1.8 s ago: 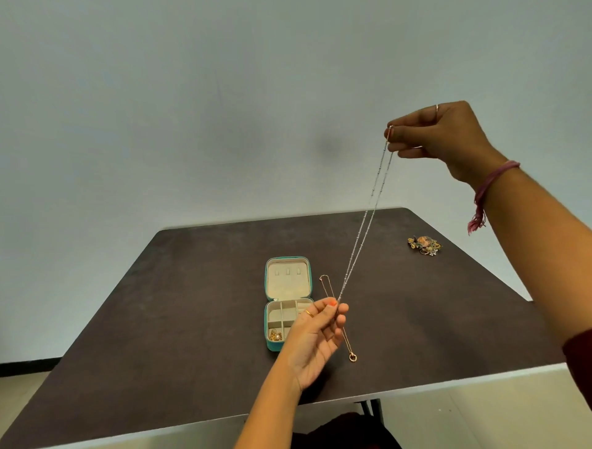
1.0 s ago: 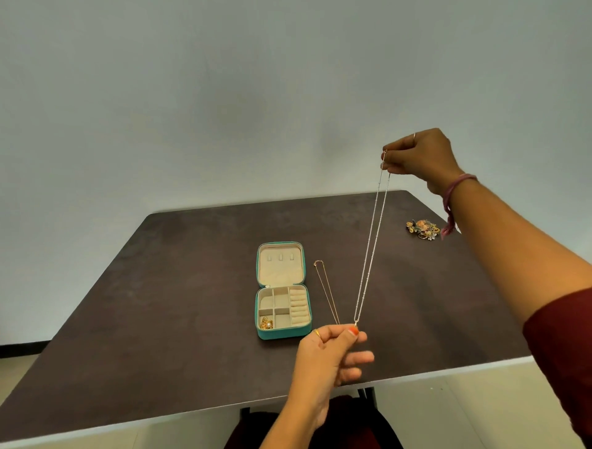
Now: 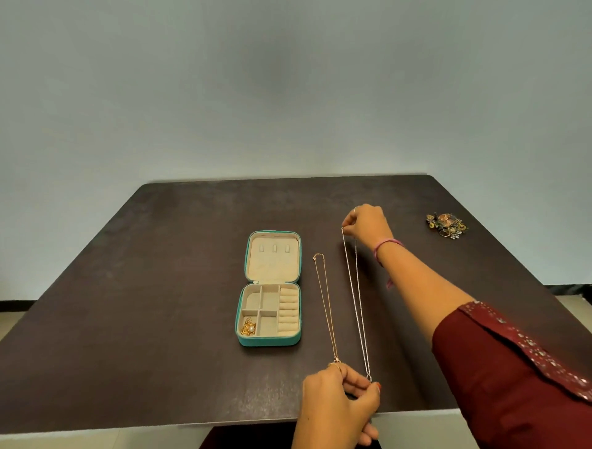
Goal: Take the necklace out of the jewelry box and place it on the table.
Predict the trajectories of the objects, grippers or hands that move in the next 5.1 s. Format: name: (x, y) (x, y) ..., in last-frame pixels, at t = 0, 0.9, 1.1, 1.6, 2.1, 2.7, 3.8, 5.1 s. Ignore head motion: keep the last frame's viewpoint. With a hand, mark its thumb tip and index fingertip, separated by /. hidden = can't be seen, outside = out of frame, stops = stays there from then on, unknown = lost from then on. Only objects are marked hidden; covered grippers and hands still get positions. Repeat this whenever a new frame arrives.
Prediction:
gold beaded necklace with pearl pendant: (248, 327) (248, 327) (248, 327) (248, 327) (248, 327) (249, 327) (240, 308) (257, 256)
left hand: (379, 382)/(366, 385) (373, 375)/(361, 379) (374, 375)/(360, 377) (321, 343)/(314, 358) (226, 312)/(232, 314) (232, 319)/(236, 326) (215, 287)/(219, 276) (251, 177)/(264, 167)
right hand: (347, 231)/(343, 230) (338, 234)/(338, 230) (340, 235)/(338, 231) (350, 221)/(342, 220) (313, 241)/(304, 237) (247, 312)/(254, 304) (240, 278)/(242, 281) (265, 225)/(256, 209)

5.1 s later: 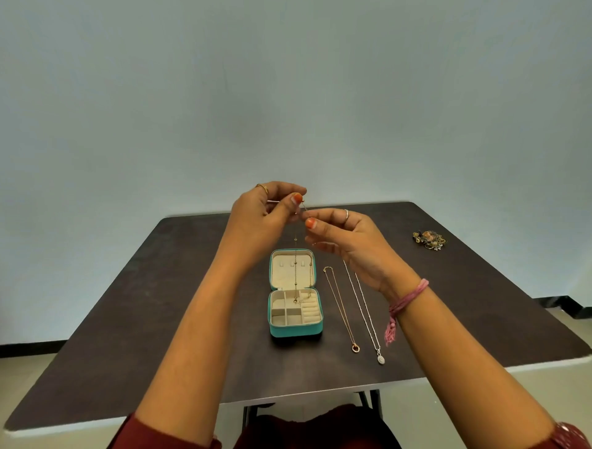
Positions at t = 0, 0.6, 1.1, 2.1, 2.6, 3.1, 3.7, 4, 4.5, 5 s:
gold beaded necklace with pearl pendant: (302, 250) (305, 230) (312, 229) (386, 282) (393, 307) (390, 307) (389, 309) (391, 310) (393, 314) (393, 314)
left hand: (298, 195)/(306, 188) (251, 183)/(253, 180) (250, 219)/(251, 214) (379, 331)/(378, 324) (416, 343)/(410, 349) (418, 339)/(409, 349) (413, 340)/(408, 348) (407, 334)/(405, 340) (321, 301)/(324, 302) (295, 301)/(286, 287)
right hand: (308, 226)/(300, 217) (362, 224)/(352, 232) (375, 230)/(365, 220) (394, 238)/(389, 229) (380, 266)/(375, 261) (375, 271)/(369, 267) (373, 272)/(368, 269) (375, 269)/(369, 268) (386, 259)/(378, 258) (367, 255)/(361, 253)

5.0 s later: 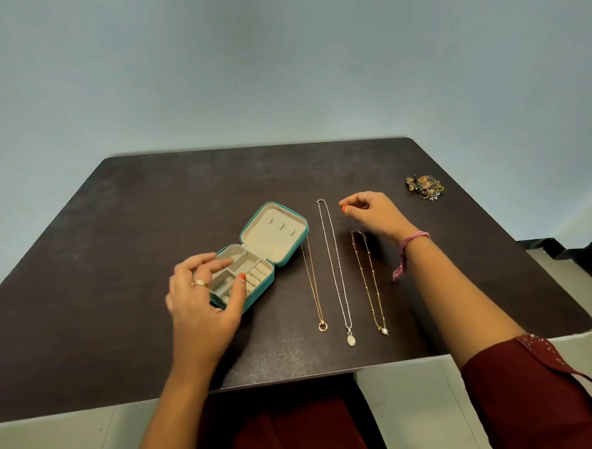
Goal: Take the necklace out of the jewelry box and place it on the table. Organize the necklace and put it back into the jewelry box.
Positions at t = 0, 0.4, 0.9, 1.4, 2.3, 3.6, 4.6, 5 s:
gold necklace with ring pendant: (312, 276) (312, 276) (312, 276) (312, 276) (307, 272) (254, 330) hidden hidden
left hand: (243, 278)/(233, 258) (245, 308)/(225, 257) (281, 304)/(234, 272) (284, 299)/(232, 266) (226, 269)/(213, 263) (276, 141)/(311, 153) (174, 75)/(216, 87) (243, 123)/(276, 147)
right hand: (345, 209)/(339, 206) (329, 208)/(324, 206) (319, 215)/(314, 216) (300, 216)/(298, 217) (305, 212)/(301, 220) (305, 130)/(301, 139) (237, 257)/(224, 243) (255, 210)/(242, 225)

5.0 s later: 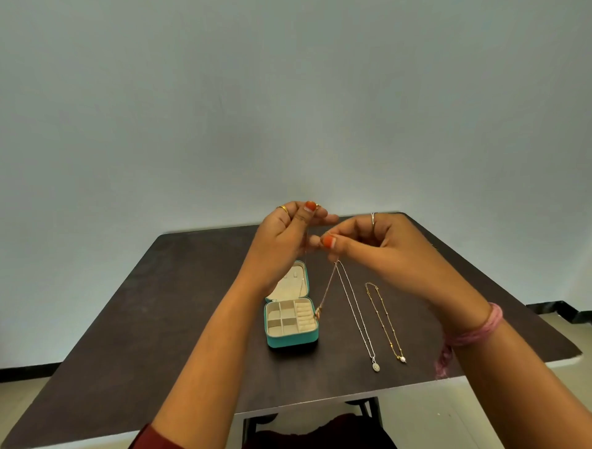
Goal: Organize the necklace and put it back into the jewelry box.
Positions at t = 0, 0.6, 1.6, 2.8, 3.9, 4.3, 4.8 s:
gold necklace with ring pendant: (324, 270) (327, 259) (309, 236) (309, 259) (292, 265) (280, 266) (275, 268)
left hand: (311, 203)/(326, 215) (326, 224)/(335, 241) (287, 203)/(302, 189) (311, 228)/(326, 230) (305, 240)/(308, 255) (297, 234)/(310, 252) (295, 233)/(304, 243)
right hand: (325, 240)/(320, 247) (336, 223)/(329, 227) (329, 262)/(321, 254) (313, 243)/(312, 234) (308, 246)/(306, 233) (304, 239)/(295, 217) (304, 256)/(296, 239)

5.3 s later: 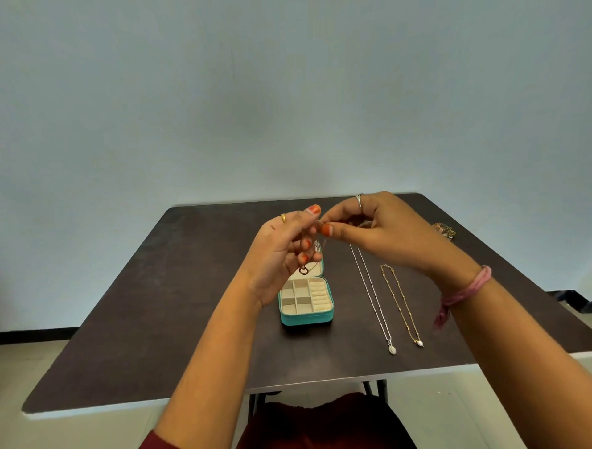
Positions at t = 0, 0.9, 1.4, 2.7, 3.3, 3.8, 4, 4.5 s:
gold necklace with ring pendant: (314, 245) (318, 242) (317, 234) (317, 216) (314, 219) (314, 215) (311, 222) (311, 237)
left hand: (320, 210)/(318, 232) (310, 220)/(317, 219) (314, 238)/(316, 213) (314, 247)/(317, 241) (304, 227)/(310, 213) (306, 229)/(312, 226) (300, 232)/(308, 231) (298, 239)/(303, 236)
right hand: (320, 228)/(314, 226) (320, 228)/(311, 216) (317, 210)/(312, 211) (324, 186)/(321, 187) (317, 192)/(314, 192) (319, 198)/(314, 199) (318, 209)/(315, 211) (322, 242)/(315, 236)

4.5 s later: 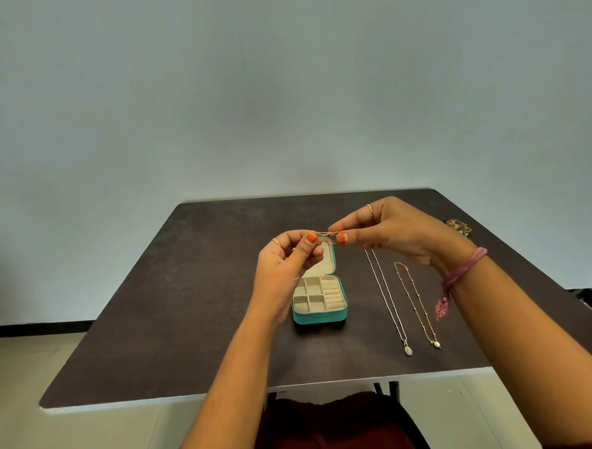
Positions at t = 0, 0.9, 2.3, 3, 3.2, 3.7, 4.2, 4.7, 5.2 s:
gold necklace with ring pendant: (326, 235) (323, 229) (306, 253) (305, 257) (304, 258) (303, 258) (303, 258) (301, 260) (299, 262)
left hand: (312, 237)/(318, 235) (323, 247)/(322, 238) (291, 262)/(283, 257) (292, 264)/(290, 254) (291, 263)/(291, 256) (291, 264)/(289, 256) stops
right hand: (337, 241)/(330, 234) (324, 209)/(318, 202) (302, 234)/(297, 234) (303, 230)/(296, 232) (306, 239)/(299, 238) (302, 233)/(296, 231) (302, 231)/(298, 231) (299, 243)/(302, 228) (326, 231)/(326, 225)

